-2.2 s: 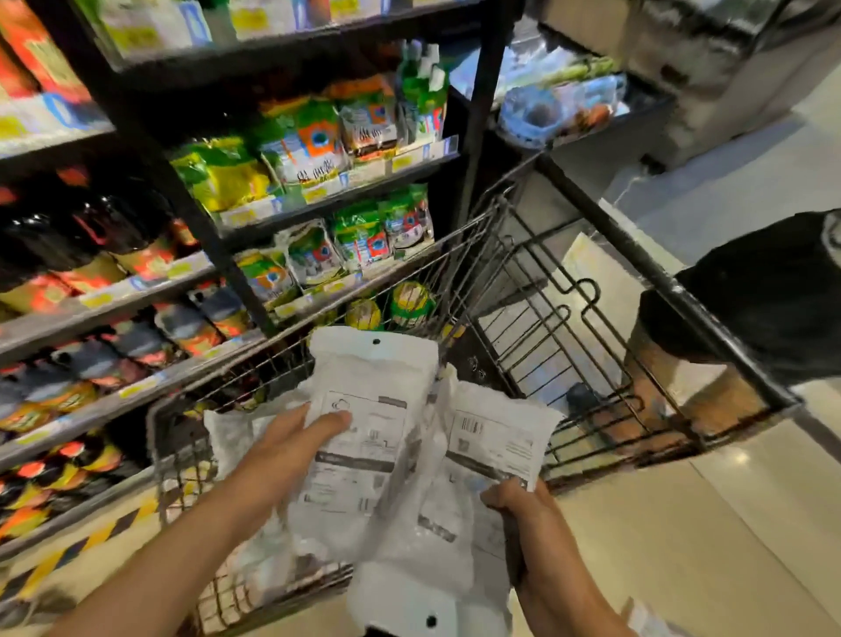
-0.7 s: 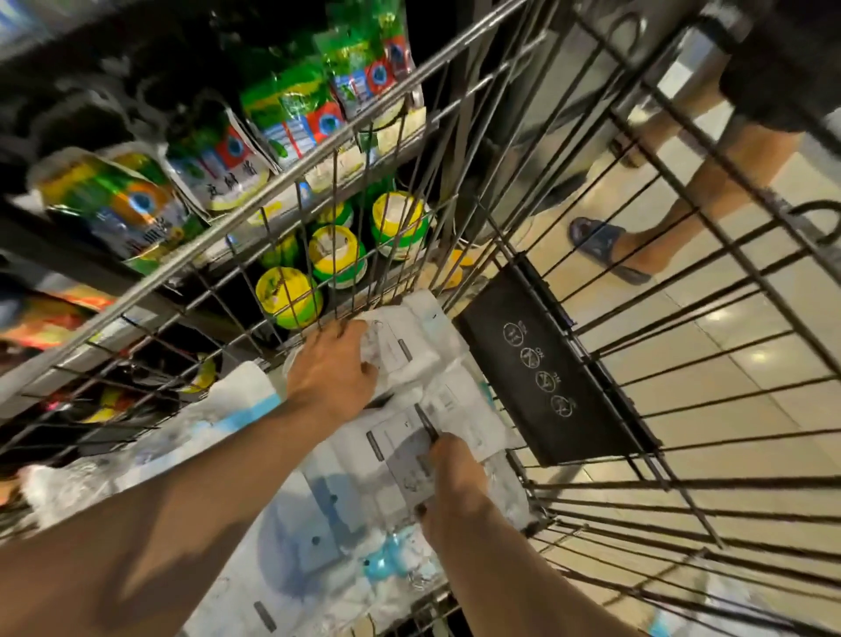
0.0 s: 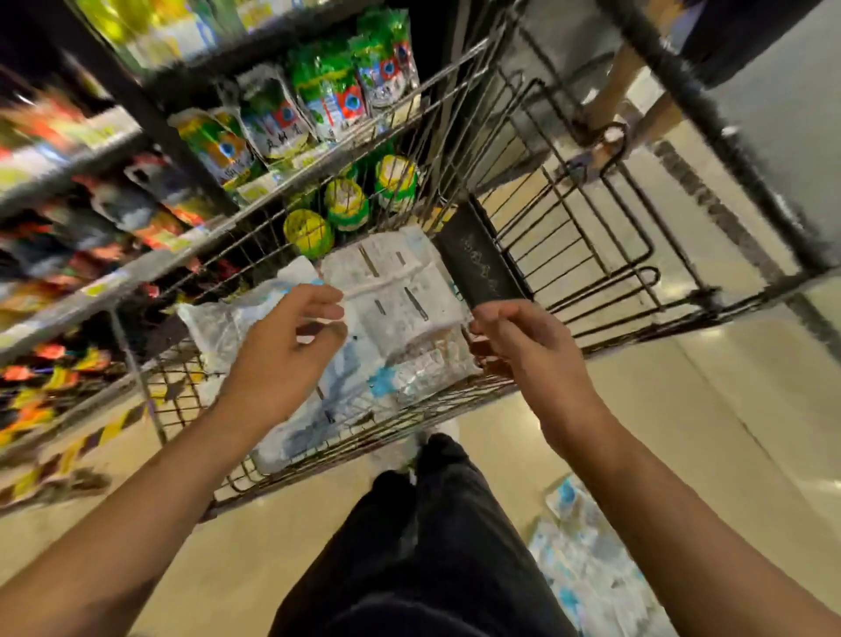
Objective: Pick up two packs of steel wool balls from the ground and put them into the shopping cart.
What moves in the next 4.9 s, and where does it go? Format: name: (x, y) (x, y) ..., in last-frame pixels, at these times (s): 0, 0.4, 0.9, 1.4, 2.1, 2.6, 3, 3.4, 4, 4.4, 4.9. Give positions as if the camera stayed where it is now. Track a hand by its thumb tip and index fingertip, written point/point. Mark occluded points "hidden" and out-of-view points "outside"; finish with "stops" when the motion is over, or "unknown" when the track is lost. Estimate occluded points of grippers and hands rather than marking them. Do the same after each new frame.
left hand: (336, 323)/(344, 299) (356, 425)/(385, 414) outside outside outside outside outside outside outside outside outside
right hand: (484, 323)/(471, 320) (594, 475)/(582, 474) outside outside outside unknown

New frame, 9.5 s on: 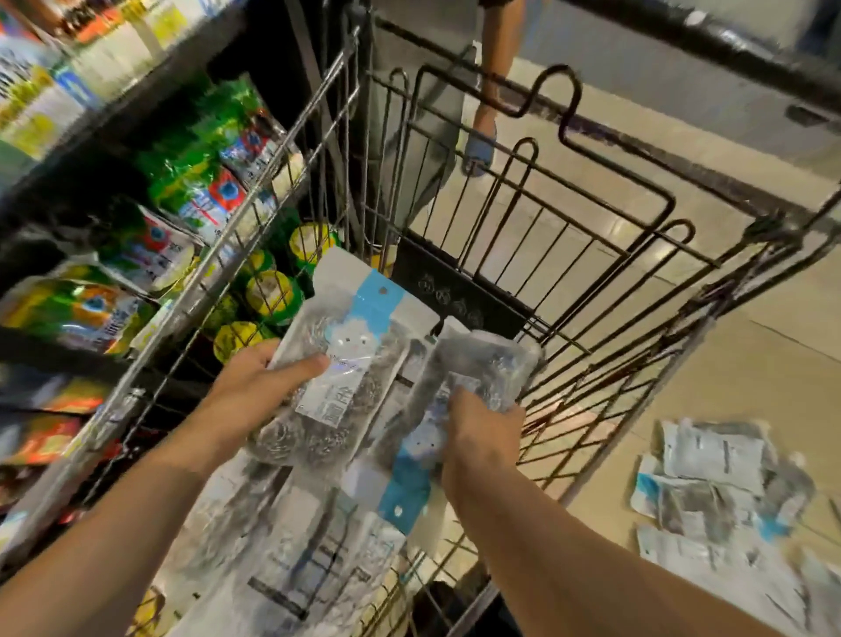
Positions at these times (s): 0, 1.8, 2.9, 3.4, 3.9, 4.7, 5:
steel wool pack with blue label: (339, 368) (411, 387) (415, 369) stops
steel wool pack with blue label: (440, 420) (458, 423) outside hidden hidden hidden hidden
left hand: (332, 357)/(326, 359) (392, 386)/(370, 370) outside unknown
right hand: (455, 396)/(483, 395) (444, 417)/(446, 430) outside unknown

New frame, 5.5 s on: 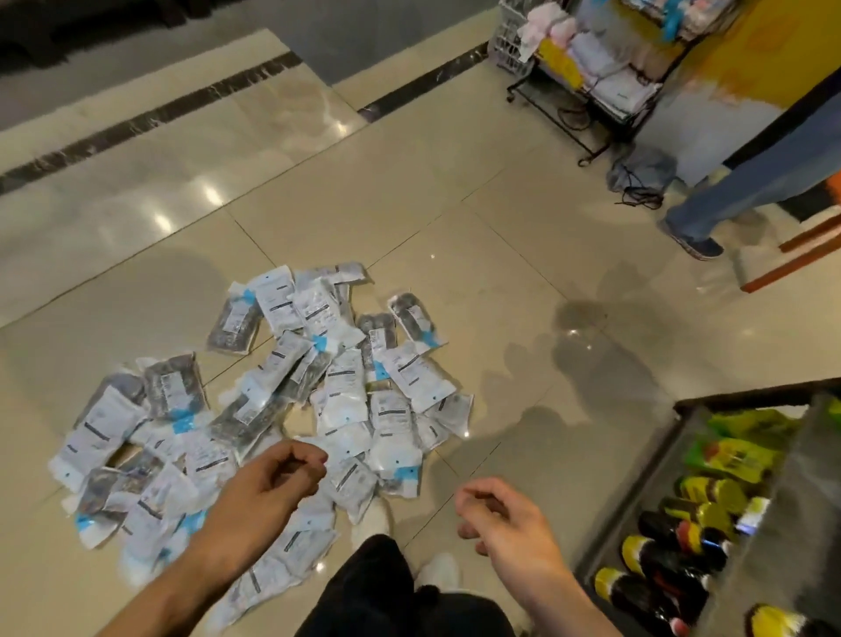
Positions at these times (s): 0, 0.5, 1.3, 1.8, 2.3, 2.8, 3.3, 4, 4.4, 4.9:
white steel wool pack: (392, 429) (392, 429) (389, 427) (343, 416) (235, 470) outside outside hidden hidden hidden
white steel wool pack: (418, 374) (418, 374) (414, 382) (421, 382) (374, 357) (314, 418) outside hidden hidden hidden
left hand: (318, 467)/(330, 468) (378, 405)/(377, 402) (396, 424)/(377, 417) (351, 417)/(336, 403) (238, 492)/(190, 436) outside unknown
right hand: (454, 495)/(453, 494) (420, 387)/(419, 387) (411, 383)/(418, 379) (421, 390)/(423, 369) (387, 392)/(377, 326) (362, 458)/(310, 364) outside unknown

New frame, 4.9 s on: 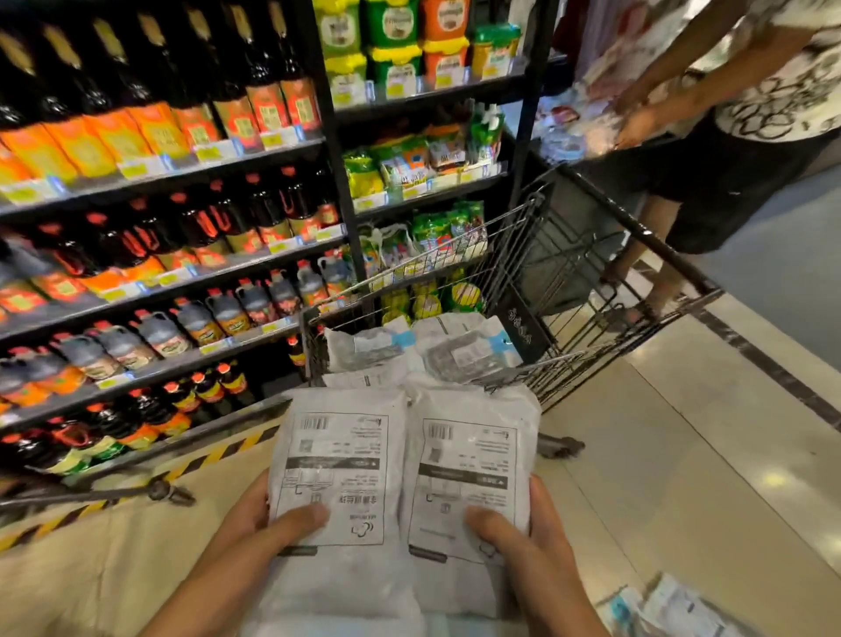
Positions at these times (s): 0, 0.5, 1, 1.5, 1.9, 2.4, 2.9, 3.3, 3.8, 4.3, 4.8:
white steel wool pack: (335, 512) (392, 298) (442, 294) (449, 313) (450, 319) (450, 318) (450, 318) (450, 318) hidden hidden hidden
white steel wool pack: (467, 499) (459, 325) (474, 325) (468, 329) (467, 336) (476, 336) (476, 336) (476, 336) hidden hidden hidden
left hand: (343, 522)/(326, 461) (390, 285)/(398, 282) (449, 286)/(457, 280) (448, 305)/(451, 296) (439, 320)/(448, 309) (434, 299)/(444, 295) (481, 304)/(492, 301) (594, 391)/(616, 392) outside outside unknown
right hand: (464, 518)/(482, 468) (454, 329)/(477, 319) (478, 328)/(483, 329) (468, 332)/(469, 339) (466, 333)/(480, 347) (475, 317)/(477, 318) (541, 350)/(537, 347) (684, 558)/(686, 550) outside unknown

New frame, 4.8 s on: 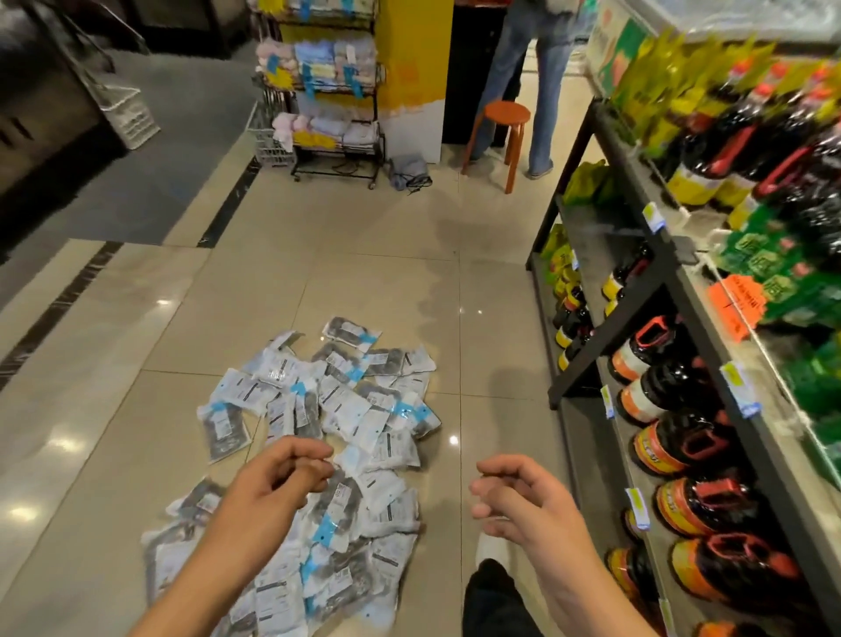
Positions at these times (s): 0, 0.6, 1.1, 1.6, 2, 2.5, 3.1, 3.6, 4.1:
steel wool pack with blue label: (384, 361) (384, 361) (384, 361) (384, 361) (384, 361) (386, 361) (383, 359) (372, 290) (365, 258)
white steel wool pack: (418, 360) (418, 360) (418, 360) (418, 360) (418, 360) (419, 366) (416, 335) (404, 260) (377, 195)
left hand: (312, 471)/(330, 460) (418, 331)/(430, 321) (375, 292)/(382, 284) (368, 325)/(370, 321) (378, 359)/(379, 363) (383, 356)/(384, 364) (385, 350)/(382, 356) (379, 279)/(363, 290) (378, 235)/(355, 259)
right hand: (478, 491)/(477, 475) (521, 301)/(516, 290) (466, 260)/(457, 252) (418, 299)/(413, 296) (412, 341)/(410, 331) (407, 366)/(401, 352) (418, 338)/(420, 328) (407, 264)/(405, 254) (388, 206)/(371, 194)

